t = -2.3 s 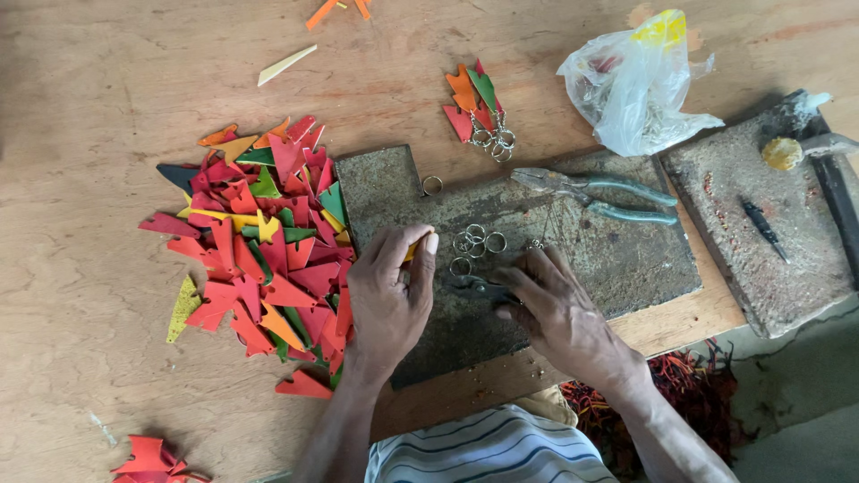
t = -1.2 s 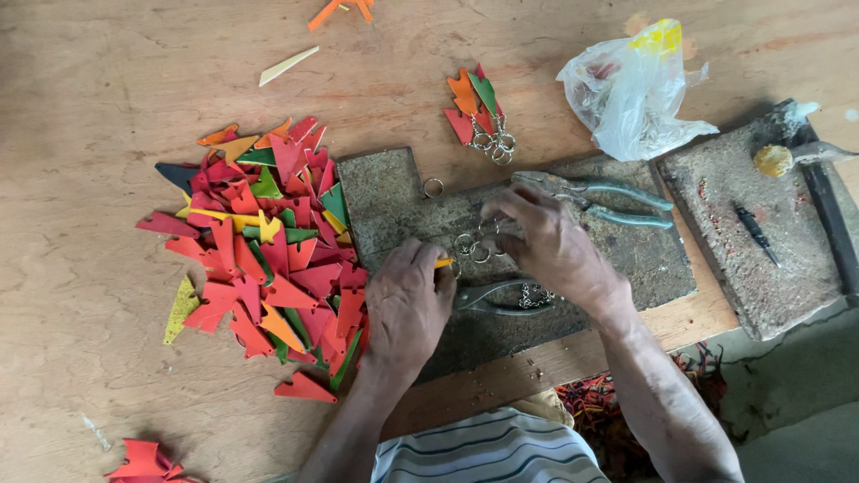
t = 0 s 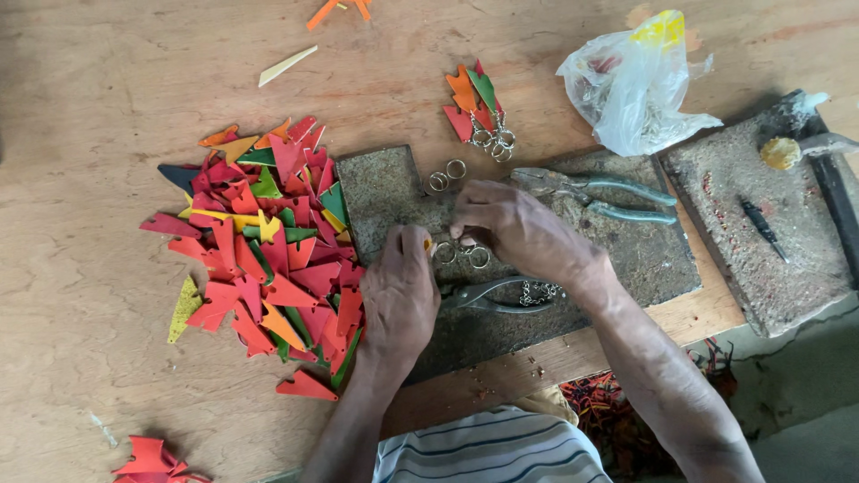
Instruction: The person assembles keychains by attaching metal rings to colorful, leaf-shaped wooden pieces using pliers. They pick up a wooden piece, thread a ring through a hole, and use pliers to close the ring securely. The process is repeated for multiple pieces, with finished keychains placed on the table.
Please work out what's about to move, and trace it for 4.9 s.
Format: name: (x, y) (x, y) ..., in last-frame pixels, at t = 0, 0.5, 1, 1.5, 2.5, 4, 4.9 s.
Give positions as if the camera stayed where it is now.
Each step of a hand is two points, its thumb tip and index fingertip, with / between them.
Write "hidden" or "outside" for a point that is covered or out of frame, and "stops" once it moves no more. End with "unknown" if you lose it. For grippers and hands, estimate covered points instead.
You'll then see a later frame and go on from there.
yellow leaf-shaped piece: (427, 244) (435, 255) (426, 217) (431, 238) (430, 262) (467, 280) (444, 272)
dark metal pliers: (483, 295) (483, 295) (483, 295) (483, 295) (483, 295) (495, 291) (468, 278)
metal key ring with chain: (479, 256) (479, 256) (479, 256) (475, 237) (484, 235) stops
metal key ring: (467, 239) (471, 224) (458, 188) (454, 173) stops
left hand: (424, 254)/(422, 244) (444, 260)/(429, 248) (437, 220)/(426, 219) (445, 239)/(434, 228) (450, 248)/(462, 234) (485, 299)/(471, 278) (462, 275)/(447, 264)
right hand: (460, 239)/(456, 232) (471, 223)/(465, 211) (451, 199)/(448, 173) (476, 251)/(476, 218) (476, 235)/(470, 219) (531, 254)/(529, 248) (524, 249)/(509, 236)

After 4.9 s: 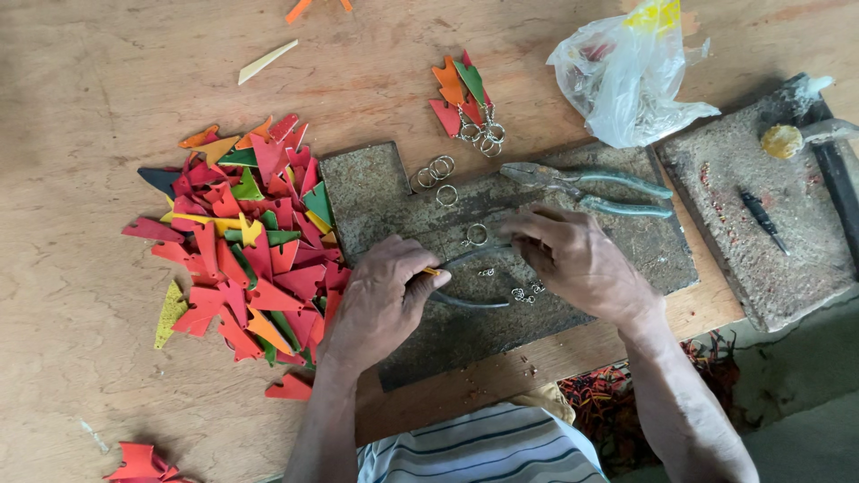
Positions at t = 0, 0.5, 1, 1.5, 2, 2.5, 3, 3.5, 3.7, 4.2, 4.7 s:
yellow leaf-shaped piece: (431, 271) (407, 265) (409, 279) (431, 236) (453, 249) (454, 247) (454, 251) (451, 278) (451, 271) (435, 282) (432, 276)
dark metal pliers: (454, 279) (433, 276) (426, 296) (449, 306) stops
metal key ring with chain: (476, 233) (476, 233) (476, 233) (476, 233) hidden hidden hidden hidden (510, 246) (467, 240) (484, 230)
left hand: (449, 274)/(433, 263) (423, 269)/(408, 273) (426, 279)/(407, 281) (432, 248)/(432, 222) (458, 257)/(448, 247) (454, 252)/(451, 237) (454, 259)/(450, 246) (460, 258)/(450, 242) (453, 262)/(453, 239) (443, 252)/(447, 248) (438, 248)/(443, 242)
right hand: (514, 245)/(498, 231) (519, 264)/(502, 258) (541, 272)/(507, 266) (510, 249)/(503, 238) (476, 246)/(474, 213) (471, 246)/(464, 235) (468, 249)/(470, 237) (471, 239)/(474, 237) (469, 242)/(471, 236) (476, 236)/(466, 224) (474, 236)/(474, 221)

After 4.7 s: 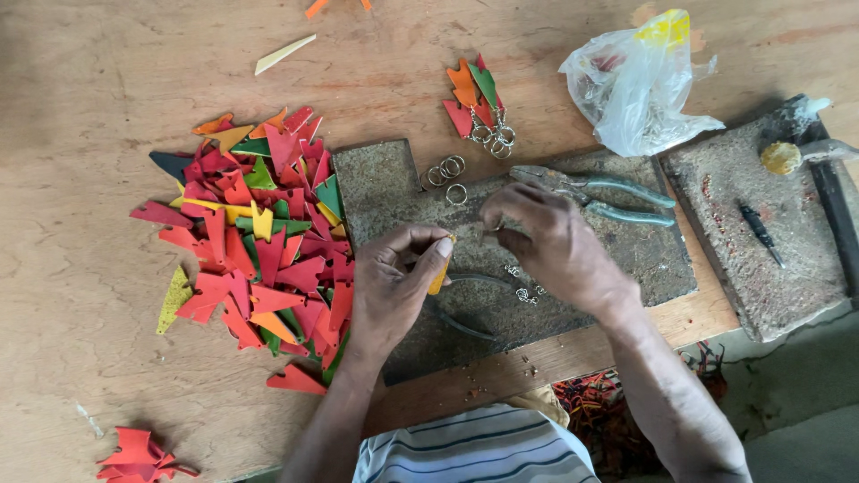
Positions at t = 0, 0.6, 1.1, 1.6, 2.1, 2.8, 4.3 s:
yellow leaf-shaped piece: (439, 274) (441, 277) (441, 273) (438, 271) (436, 269) (443, 266) (405, 262)
dark metal pliers: (448, 309) (448, 309) (448, 309) (448, 309) (448, 309) (448, 309) (439, 272)
metal key ring with chain: (491, 231) (484, 215) (462, 225) (454, 226) (457, 222) hidden hidden
left hand: (446, 246)/(451, 240) (450, 245)/(454, 244) (449, 242)/(453, 238) (443, 240)/(448, 237) (439, 239)/(445, 235) (440, 255)/(441, 245) (407, 235)/(414, 228)
right hand: (482, 236)/(484, 221) (493, 218)/(487, 206) (470, 225)/(462, 215) (464, 225)/(457, 213) (469, 218)/(463, 205) (445, 246)/(450, 233) (454, 287)/(451, 274)

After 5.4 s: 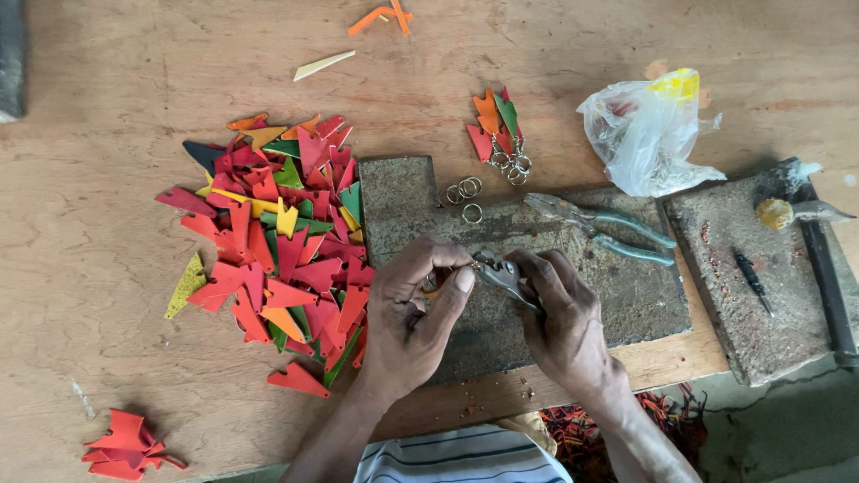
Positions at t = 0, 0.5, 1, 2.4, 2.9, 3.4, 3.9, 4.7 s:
yellow leaf-shaped piece: (432, 290) (432, 287) (438, 287) (428, 299) (427, 300) (426, 300) (428, 300) (438, 317)
dark metal pliers: (510, 279) (511, 279) (515, 278) (522, 287) (517, 290) (526, 275) (521, 277) (565, 242)
left hand: (466, 274)/(467, 272) (468, 275)/(467, 276) (476, 271)/(475, 280) (470, 280)/(457, 280) (470, 281)/(466, 300) (471, 279)/(461, 287) (474, 275)/(463, 286) (464, 282)/(470, 297)
right hand: (529, 293)/(513, 255) (535, 285)/(518, 253) (536, 269)/(517, 255) (548, 316)/(531, 280) (545, 285)/(533, 278) (564, 280)/(539, 246) (558, 282)/(541, 254) (536, 299)/(549, 281)

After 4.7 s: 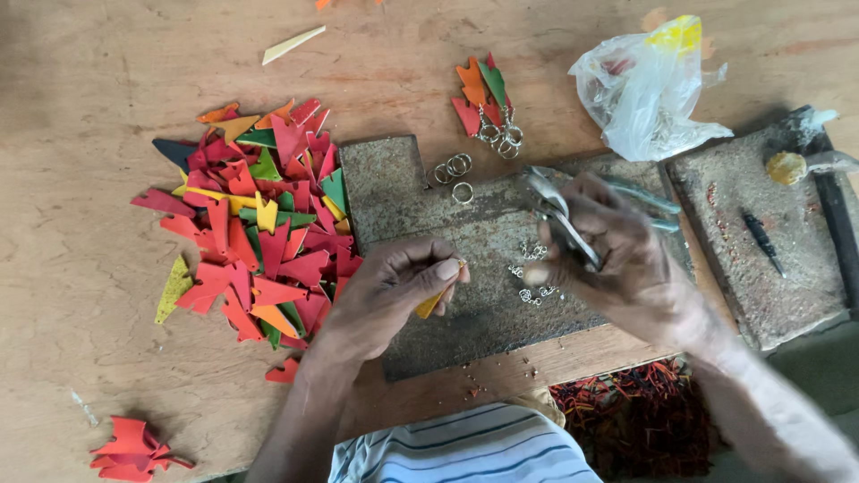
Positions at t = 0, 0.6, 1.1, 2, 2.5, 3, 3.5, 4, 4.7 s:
yellow leaf-shaped piece: (429, 303) (445, 306) (431, 281) (428, 283) (482, 270) (483, 273) (485, 276) (487, 279) (509, 304)
dark metal pliers: (560, 217) (549, 196) (524, 184) (540, 195) (550, 179) (540, 175) (533, 179) (548, 253) (528, 274)
left hand: (454, 265)/(462, 281) (479, 270)/(484, 278) (479, 275)/(479, 284) (479, 269)/(483, 271) (483, 279)/(480, 252) (474, 283)/(488, 254) (482, 282)/(484, 266) (481, 279)/(478, 261) (505, 299)/(499, 279)
right hand: (532, 278)/(544, 259) (491, 267)/(510, 240) (502, 275)/(506, 245) (491, 264)/(506, 243) (521, 273)/(517, 225) (520, 274)/(521, 230) (515, 280)/(514, 235) (537, 253)/(518, 236) (509, 252)/(519, 227)

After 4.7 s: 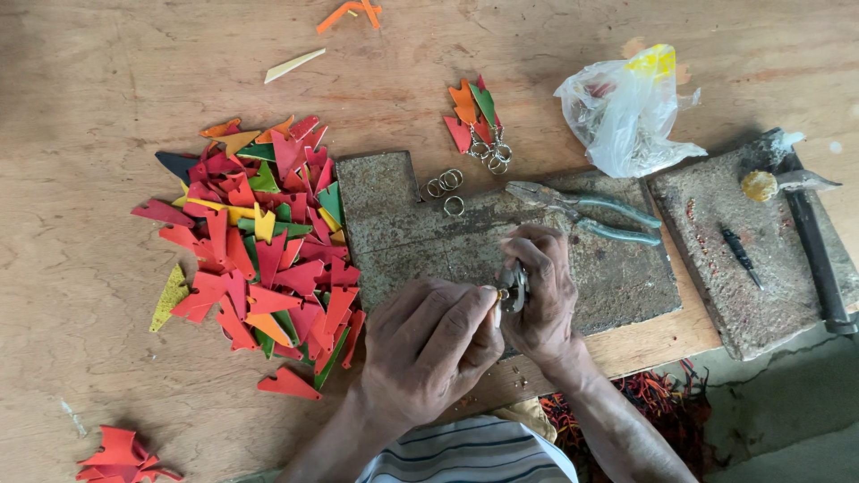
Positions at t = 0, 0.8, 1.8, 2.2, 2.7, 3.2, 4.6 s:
yellow leaf-shaped piece: (497, 309) (506, 321) (501, 321) (501, 321) (496, 318) hidden (442, 271)
left hand: (493, 305)/(487, 284) (502, 315)/(495, 296) (498, 316)/(490, 297) (501, 315)/(489, 297) (496, 313)/(489, 294) (465, 305)/(467, 283) (436, 276)/(435, 259)
right hand: (499, 264)/(508, 239) (490, 263)/(496, 247) (483, 263)/(489, 253) (475, 270)/(489, 257) (478, 260)/(484, 251) (553, 301)/(528, 267) (521, 285)/(519, 258)

